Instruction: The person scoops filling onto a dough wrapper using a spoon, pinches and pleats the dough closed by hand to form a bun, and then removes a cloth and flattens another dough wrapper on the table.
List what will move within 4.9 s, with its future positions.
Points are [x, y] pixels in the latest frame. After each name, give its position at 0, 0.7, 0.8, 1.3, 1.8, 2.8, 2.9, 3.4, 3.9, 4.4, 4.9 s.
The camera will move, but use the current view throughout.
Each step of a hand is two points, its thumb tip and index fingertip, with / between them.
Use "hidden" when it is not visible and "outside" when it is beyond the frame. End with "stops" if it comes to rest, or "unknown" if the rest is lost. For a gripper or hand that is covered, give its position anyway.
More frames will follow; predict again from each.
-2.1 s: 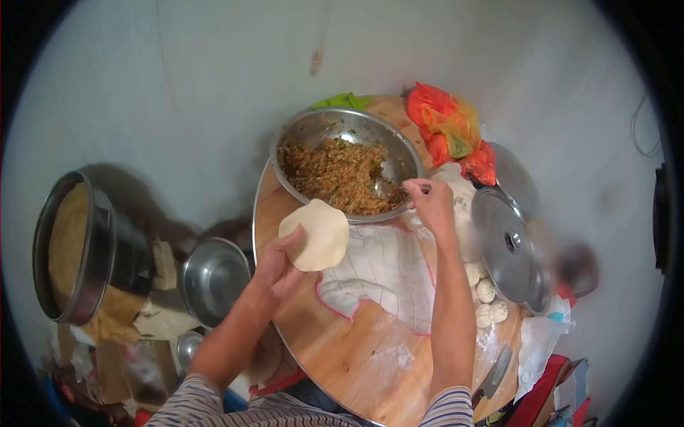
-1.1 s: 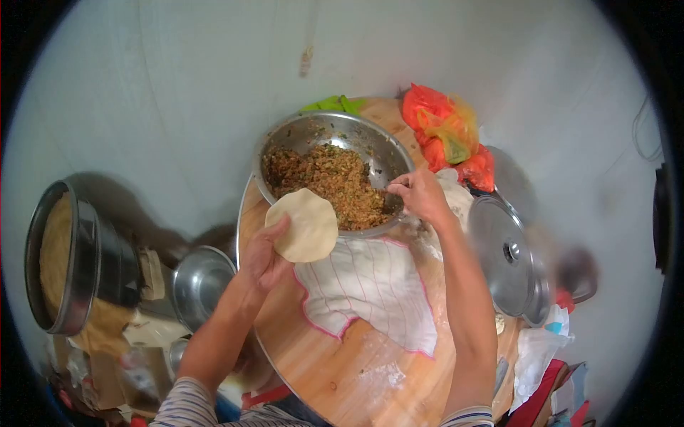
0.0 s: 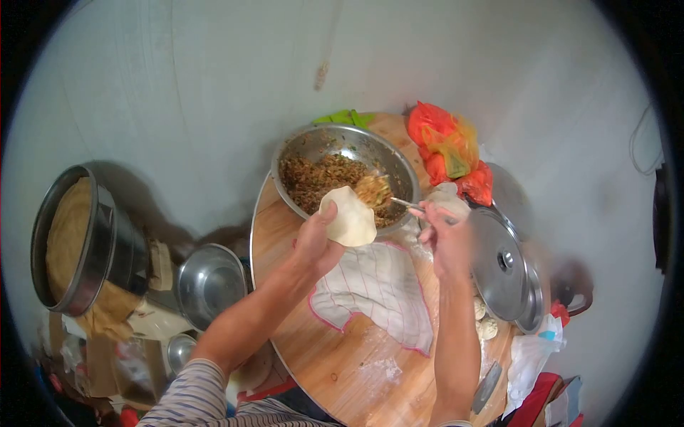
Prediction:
round dough wrapper: [348, 218] [351, 222] [350, 226] [331, 267] [322, 273] [320, 258] [323, 255] [332, 245] [331, 254] [326, 263] [345, 325]
metal spoon: [391, 199] [387, 211] [396, 200] [391, 196] [391, 210] [395, 200] [393, 205] [400, 190] [353, 242] [389, 186] [383, 237]
left hand: [333, 201]/[348, 196] [342, 205]/[351, 196] [341, 210]/[350, 200] [333, 260]/[336, 244] [328, 275]/[330, 254] [328, 262]/[329, 239] [329, 261]/[330, 235] [325, 231]/[337, 222] [335, 243]/[342, 229] [331, 263]/[337, 242] [352, 318]/[357, 302]
right hand: [430, 204]/[420, 207] [411, 239]/[410, 227] [427, 225]/[422, 218] [399, 198]/[400, 196] [400, 203]/[402, 202] [422, 203]/[416, 206] [422, 203]/[416, 206] [443, 193]/[433, 197] [382, 249]/[380, 245] [412, 194]/[406, 193] [416, 269]/[415, 259]

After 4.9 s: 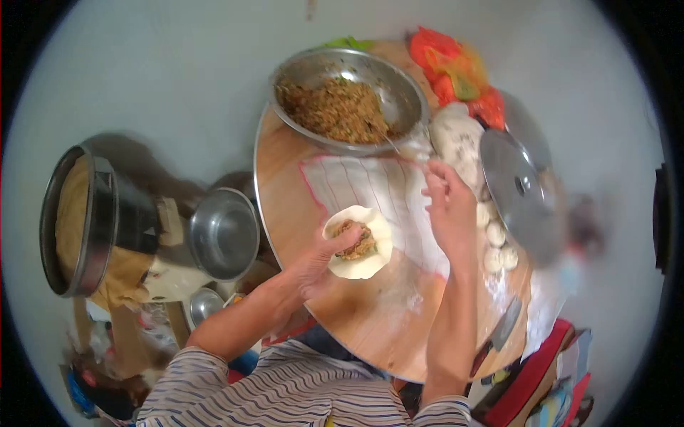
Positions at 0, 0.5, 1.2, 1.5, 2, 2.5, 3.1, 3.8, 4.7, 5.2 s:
round dough wrapper: [358, 242] [395, 319] [417, 344] [409, 341] [393, 334] [387, 335] [390, 338] [384, 344] [383, 348] [383, 355]
left hand: [364, 231]/[369, 217] [403, 333]/[408, 306] [426, 351]/[434, 331] [417, 356]/[424, 324] [400, 352]/[407, 321] [403, 337]/[405, 324] [404, 342]/[405, 325] [397, 347]/[399, 337] [398, 352]/[401, 337] [396, 360]/[402, 342]
right hand: [431, 177]/[429, 169] [419, 314]/[411, 311] [430, 344]/[429, 335] [427, 340]/[424, 333] [415, 332]/[412, 326] [405, 337]/[403, 332] [408, 340]/[408, 334] [404, 345]/[411, 337] [402, 350]/[409, 348] [403, 355]/[409, 348]

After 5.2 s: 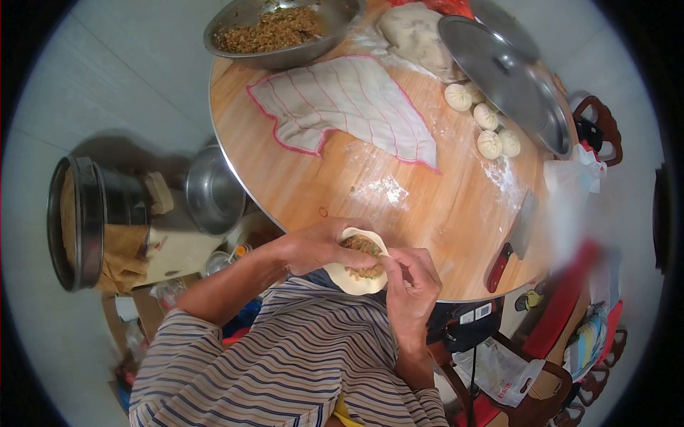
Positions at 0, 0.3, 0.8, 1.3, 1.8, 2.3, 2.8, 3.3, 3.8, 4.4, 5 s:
left hand: [374, 264]/[384, 243] [364, 249]/[376, 238] [374, 266]/[380, 233] [353, 258]/[366, 239] [366, 277]/[374, 245] [363, 281]/[374, 258] [361, 258]/[367, 237] [363, 266]/[374, 253] [363, 262]/[372, 242] [369, 263]/[380, 248] [366, 268]/[376, 242]
right hand: [386, 260]/[391, 248] [388, 255]/[393, 249] [384, 257]/[387, 254] [378, 260]/[381, 256] [375, 268]/[384, 262] [375, 269]/[383, 254] [376, 269]/[383, 262] [375, 274]/[382, 267] [385, 269]/[392, 262] [380, 271]/[389, 261] [387, 268]/[393, 261]

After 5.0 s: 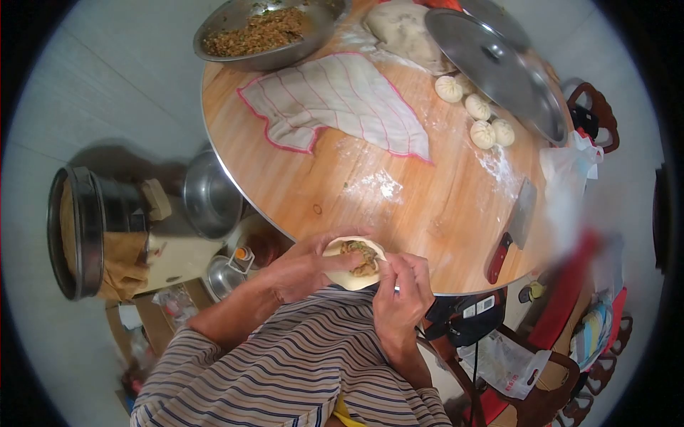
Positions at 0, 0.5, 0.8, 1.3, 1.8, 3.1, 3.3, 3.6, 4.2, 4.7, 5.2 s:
left hand: [360, 262]/[371, 237] [371, 271]/[372, 231] [370, 261]/[376, 230] [367, 255]/[378, 240] [359, 249]/[373, 233] [362, 262]/[376, 246] [364, 266]/[377, 246] [359, 255]/[370, 230] [356, 250]/[376, 242] [323, 220]/[371, 232] [328, 227]/[374, 244]

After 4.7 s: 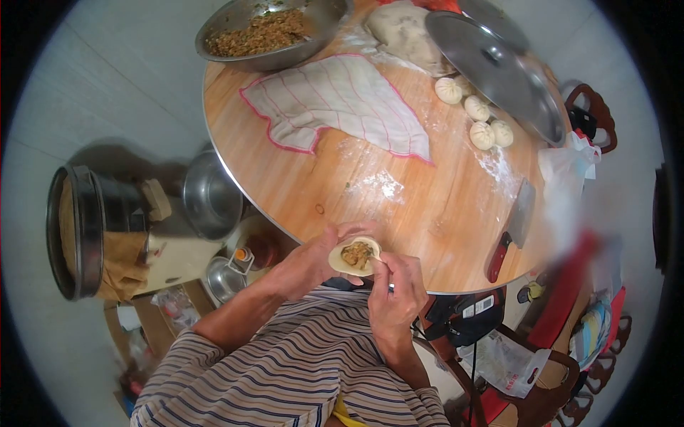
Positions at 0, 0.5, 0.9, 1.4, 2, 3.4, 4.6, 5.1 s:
left hand: [327, 218]/[373, 231] [332, 226]/[376, 243] [366, 255]/[376, 235] [331, 231]/[376, 237] [335, 237]/[370, 234] [331, 243]/[364, 227] [328, 241]/[362, 233] [334, 242]/[364, 232]
right hand: [377, 260]/[383, 255] [373, 261]/[379, 257] [378, 259]/[383, 254] [378, 260]/[383, 253] [374, 262]/[381, 251] [370, 262]/[375, 251] [359, 260]/[364, 251] [365, 262]/[371, 250]

